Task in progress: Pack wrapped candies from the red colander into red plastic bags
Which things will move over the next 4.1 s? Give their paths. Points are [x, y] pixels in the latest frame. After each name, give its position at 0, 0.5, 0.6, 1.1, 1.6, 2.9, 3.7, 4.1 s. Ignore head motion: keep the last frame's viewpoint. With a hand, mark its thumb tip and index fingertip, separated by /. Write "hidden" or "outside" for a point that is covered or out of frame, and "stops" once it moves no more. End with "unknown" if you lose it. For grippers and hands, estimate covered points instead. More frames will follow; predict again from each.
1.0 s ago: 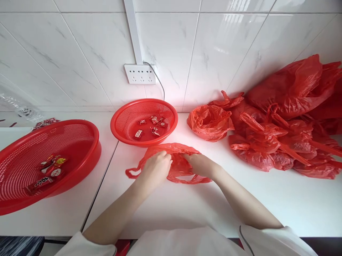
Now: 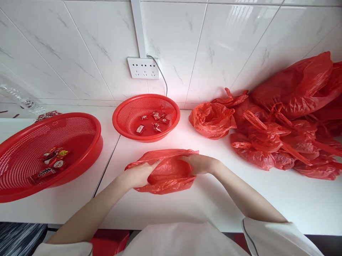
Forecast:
red plastic bag: [166, 171] [163, 174] [165, 175] [167, 158] stops
red plastic colander: [146, 117] [146, 117] [146, 117] [146, 117] [148, 113] [175, 114] [157, 106] [158, 106]
small dark red candy: hidden hidden hidden hidden hidden hidden [174, 129] [168, 158]
red and white patterned candy: [157, 127] [157, 127] [157, 127] [157, 127] [156, 124] hidden [164, 132] [164, 130]
red candy with white label: [140, 129] [140, 129] [140, 129] [140, 129] [139, 123] [160, 134] [153, 131] [153, 131]
small red and white candy: [144, 117] [144, 117] [144, 117] [144, 117] [146, 109] hidden hidden hidden
red candy with round logo: hidden hidden hidden hidden [167, 117] [183, 129] [174, 121] [174, 121]
left hand: [146, 180]/[162, 161] [157, 185]/[162, 160] [156, 188]/[159, 158] [139, 132]/[150, 144] [142, 139]/[145, 137] [160, 150]/[163, 146] [153, 145]/[156, 140] [154, 145]/[158, 141]
right hand: [189, 173]/[177, 159] [179, 185]/[169, 156] [181, 186]/[171, 157] [181, 153]/[178, 134] [187, 151]/[184, 142] [168, 139]/[164, 141] [171, 134]/[169, 124] [166, 139]/[163, 139]

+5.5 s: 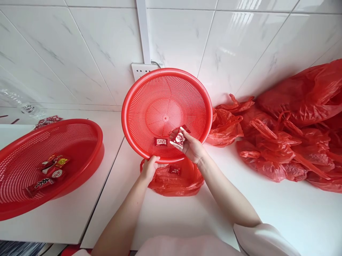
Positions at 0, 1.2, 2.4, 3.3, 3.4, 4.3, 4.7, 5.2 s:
red and white patterned candy: [178, 139] [174, 176] stops
red candy with white label: [161, 142] [159, 141] [165, 179] stops
small red and white candy: hidden hidden hidden [174, 140] [176, 139] [189, 176] stops
red candy with round logo: hidden [180, 131] [181, 131] hidden hidden [176, 141] [181, 138] [184, 169]
right hand: [183, 130]/[176, 131] [171, 146]/[168, 145] [177, 144]/[180, 136] [174, 144]/[174, 139] [176, 144]/[172, 139] [171, 153]/[167, 153] [185, 130]/[177, 131] [173, 151]/[174, 139]

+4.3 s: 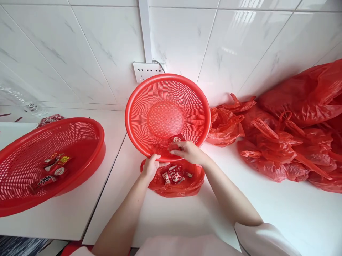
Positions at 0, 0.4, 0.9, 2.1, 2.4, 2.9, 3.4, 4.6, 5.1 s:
red plastic colander: [168, 117] [163, 114] [174, 112] [167, 111] [167, 111] [158, 113] [170, 94] [13, 247] [40, 183]
red plastic colander: [48, 165] [48, 165] [48, 165] [48, 165] [48, 165] [48, 165] [48, 165] hidden [159, 126]
red candy with round logo: [177, 140] [182, 137] [184, 168] stops
red candy with round logo: hidden [171, 137] [176, 140] [178, 149] [178, 148] [171, 163] stops
left hand: [162, 155]/[165, 152] [159, 154]/[162, 151] [165, 158]/[168, 155] [162, 155]/[165, 152] [162, 155]/[166, 153] [157, 153]/[160, 152] [137, 153]/[118, 141] unknown
right hand: [172, 152]/[168, 151] [187, 129]/[178, 129] [174, 150]/[175, 138] [179, 144]/[180, 148] [179, 144]/[179, 148] [188, 148]/[181, 143] [202, 134]/[207, 127] [143, 200]/[139, 186] [96, 187]/[100, 166]

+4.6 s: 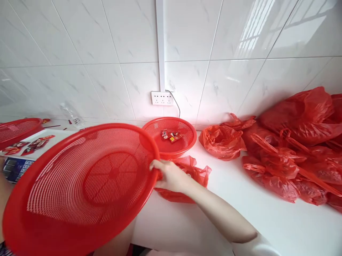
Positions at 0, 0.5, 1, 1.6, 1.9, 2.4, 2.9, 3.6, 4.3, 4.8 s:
red plastic bag: [184, 179] [184, 179] [175, 179] [179, 171] [172, 171] [172, 173] [171, 165] [172, 153] [182, 159] [175, 174]
red plastic colander: [83, 188] [85, 167] [83, 162] stops
right hand: [152, 184]/[150, 173] [118, 177]/[122, 162] [178, 188]/[167, 179] [208, 157]/[208, 160] [239, 139]/[237, 134] [196, 184]/[190, 164] [191, 146]/[190, 151] [189, 161]/[175, 145] [195, 140]/[193, 150] [175, 164]/[177, 164]

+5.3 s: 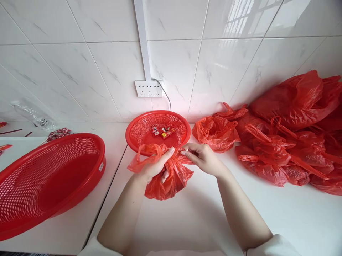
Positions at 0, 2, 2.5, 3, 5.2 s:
red plastic bag: [167, 174] [163, 158] [163, 159] [165, 166] [176, 180]
left hand: [171, 151]/[170, 169] [156, 138]/[162, 141] [155, 138]/[162, 141] [169, 164]/[173, 160] unknown

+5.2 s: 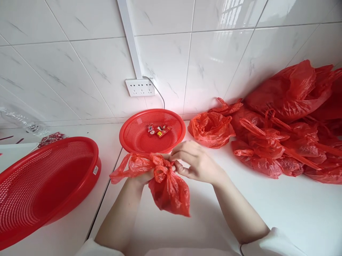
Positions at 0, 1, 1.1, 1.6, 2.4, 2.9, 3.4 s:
red plastic bag: [167, 183] [167, 180] [162, 181] [164, 168] [183, 172] [279, 108] [273, 125]
right hand: [176, 163]/[173, 163] [175, 161]/[178, 163] [175, 162]/[180, 165] [192, 152]/[203, 162] [185, 178]/[184, 171] [285, 125]/[292, 121] [202, 129]/[201, 124]

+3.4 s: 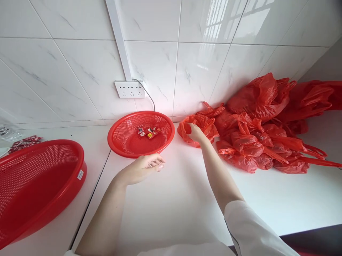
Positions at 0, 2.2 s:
crumpled open red plastic bag: [198, 131] [187, 164]
left hand: [164, 166]/[165, 164] [149, 145]/[149, 144]
right hand: [190, 131]/[188, 126] [175, 165]/[183, 173]

